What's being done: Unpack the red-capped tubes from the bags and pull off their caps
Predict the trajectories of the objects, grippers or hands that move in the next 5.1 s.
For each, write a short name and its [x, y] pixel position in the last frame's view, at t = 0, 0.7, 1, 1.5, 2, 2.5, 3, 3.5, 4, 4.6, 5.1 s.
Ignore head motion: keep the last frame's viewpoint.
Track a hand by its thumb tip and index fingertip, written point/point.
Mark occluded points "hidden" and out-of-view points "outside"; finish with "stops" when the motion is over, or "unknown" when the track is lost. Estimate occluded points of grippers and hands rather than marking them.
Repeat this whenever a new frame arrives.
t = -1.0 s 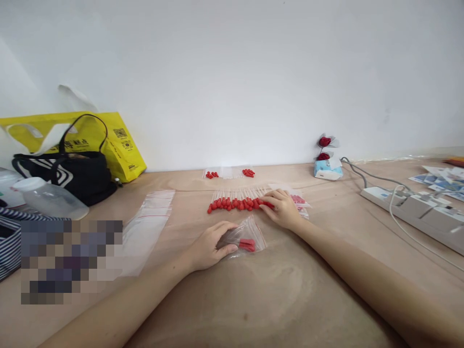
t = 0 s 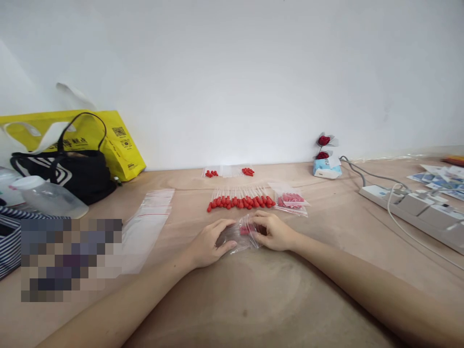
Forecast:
clear zip bag: [238, 237] [238, 246] [239, 245] [232, 252] [231, 246] [231, 246] [231, 245] [229, 249] [135, 252] [132, 245] [131, 252]
red-capped tubes: [243, 233] [260, 224] [272, 185] [225, 226] [204, 200] stops
left hand: [235, 241]/[238, 225] [232, 256]/[243, 235] [233, 242]/[241, 232] [227, 218]/[226, 220] [214, 198]/[208, 195] [217, 198]/[207, 197] [209, 207]/[205, 210] [229, 236]/[222, 235] [121, 242]/[113, 233] [158, 232]/[160, 224] [205, 212]/[206, 204]
right hand: [250, 238]/[242, 231] [272, 224]/[270, 219] [281, 189]/[285, 188] [235, 252]/[230, 239] [246, 241]/[241, 237] [245, 243]/[241, 241] [240, 252]/[243, 248] [242, 262]/[238, 251] [244, 249]/[240, 246] [285, 194]/[294, 188] [288, 196]/[298, 199]

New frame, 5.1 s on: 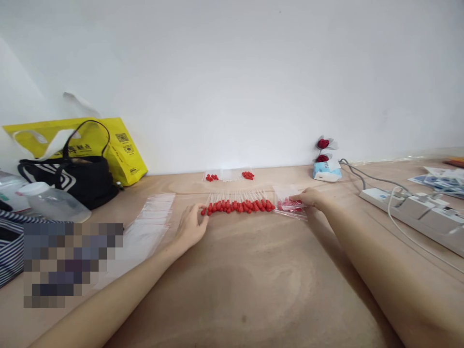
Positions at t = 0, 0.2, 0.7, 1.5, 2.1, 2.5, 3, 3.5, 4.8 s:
clear zip bag: [289, 198] [287, 187] [247, 255] [232, 255] [229, 258] [229, 258] [229, 259] [230, 261] [235, 249]
left hand: [206, 217]/[207, 209] [201, 206]/[202, 202] [202, 209]/[202, 205] [257, 265]/[257, 234] [246, 237]/[253, 240] [246, 236]/[253, 240] [246, 237]/[251, 244] [250, 242]/[249, 247] [230, 253]/[238, 234]
right hand: [288, 199]/[298, 203] [290, 187]/[295, 192] [249, 244]/[249, 239] [256, 236]/[256, 246] [258, 245]/[255, 246] [258, 247]/[259, 252] [255, 243]/[256, 248] [255, 244]/[259, 250] [250, 263]/[239, 237]

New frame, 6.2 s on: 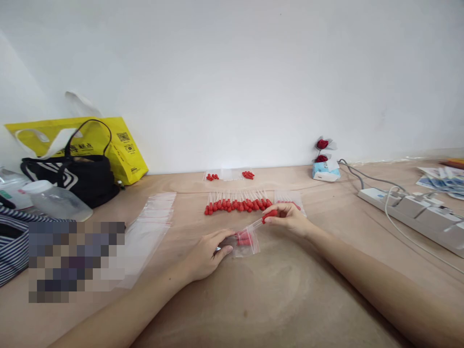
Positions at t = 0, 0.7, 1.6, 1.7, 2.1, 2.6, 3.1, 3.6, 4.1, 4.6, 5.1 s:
red-capped tubes: [261, 219] [258, 196] [259, 200] hidden hidden hidden hidden hidden hidden hidden hidden
red-capped tubes: [239, 243] [238, 243] [236, 244] [237, 244] [246, 241] [266, 210] [246, 195] [246, 201] [247, 201] hidden hidden
red-capped tube: hidden hidden hidden hidden hidden [237, 235] [237, 237] [237, 237] [236, 235] [241, 233] [259, 193]
right hand: [266, 222]/[264, 216] [263, 199]/[256, 198] [246, 250]/[242, 236] [246, 253]/[242, 238] [258, 249]/[254, 240] [274, 201]/[276, 197] [246, 196]/[245, 195] [240, 203]/[246, 204] [249, 239]/[248, 237] [253, 229]/[256, 229] [272, 186]/[270, 184]

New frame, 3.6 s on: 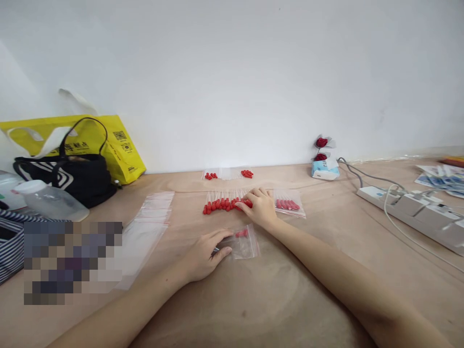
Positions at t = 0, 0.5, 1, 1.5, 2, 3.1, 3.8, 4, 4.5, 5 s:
clear zip bag: [236, 244] [236, 244] [237, 244] [237, 243] [230, 249] hidden [122, 263] stops
clear zip bag: [289, 202] [289, 202] [289, 202] [289, 202] [289, 202] [287, 201] [296, 201] [300, 190] [236, 254] [230, 248]
red-capped tube: [236, 236] [235, 234] [240, 232] [258, 192] [231, 200] [233, 200] hidden hidden hidden hidden
left hand: [229, 247]/[235, 235] [229, 248]/[235, 234] [229, 249]/[234, 234] [230, 252]/[235, 233] [219, 242]/[218, 239] unknown
right hand: [239, 202]/[244, 203] [247, 238]/[247, 236] [252, 229]/[255, 229] [271, 185]/[269, 183] [231, 202]/[227, 201] [291, 201]/[300, 197] [297, 196]/[302, 202] [303, 184]/[307, 193] [233, 240]/[236, 238] [259, 233]/[269, 242]

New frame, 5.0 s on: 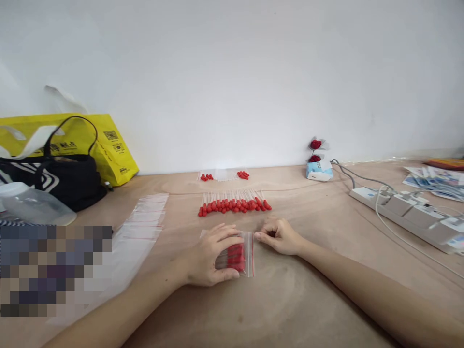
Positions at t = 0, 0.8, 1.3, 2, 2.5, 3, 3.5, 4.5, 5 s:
clear zip bag: [227, 253] [224, 249] [223, 248] [223, 254] [224, 255] [222, 265] [223, 274] [241, 241] [241, 236]
left hand: [237, 273]/[244, 244] [237, 263]/[239, 239] [238, 261]/[240, 240] [241, 238]/[247, 242] [239, 238]/[244, 244] [243, 242]/[239, 247] [232, 234]/[233, 239] [228, 239]/[227, 233] [226, 231]/[230, 228]
right hand: [255, 236]/[265, 244] [253, 248]/[249, 247] [247, 246]/[244, 245] [249, 244]/[251, 247] [249, 244]/[248, 247] [249, 245]/[253, 250] [253, 234]/[247, 234] [249, 261]/[243, 230] [249, 257]/[244, 231]

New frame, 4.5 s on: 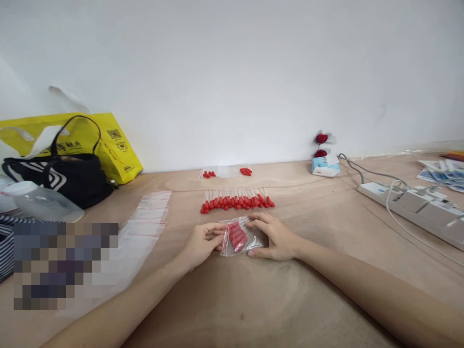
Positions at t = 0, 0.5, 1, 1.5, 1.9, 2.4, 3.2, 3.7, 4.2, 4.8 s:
clear zip bag: [242, 238] [242, 233] [243, 234] [243, 235] [244, 237] [243, 236] [238, 231] [243, 229] [249, 229] [248, 229]
red-capped tubes: [239, 231] [239, 229] [239, 230] [238, 231] [236, 231] [234, 231] [227, 230] [223, 226] [221, 230] [202, 244]
left hand: [230, 236]/[229, 229] [228, 228]/[232, 224] [230, 233]/[229, 228] [233, 235]/[231, 228] [232, 236]/[230, 235] [230, 238]/[228, 237] [222, 233]/[222, 233] [215, 224]/[215, 224] [220, 236]/[218, 227] [198, 250]/[192, 250]
right hand: [251, 258]/[245, 226] [251, 254]/[246, 228] [251, 253]/[246, 229] [250, 251]/[246, 227] [251, 250]/[246, 227] [252, 246]/[248, 229] [259, 232]/[255, 235] [270, 231]/[265, 233] [273, 227]/[270, 230] [263, 230]/[263, 229]

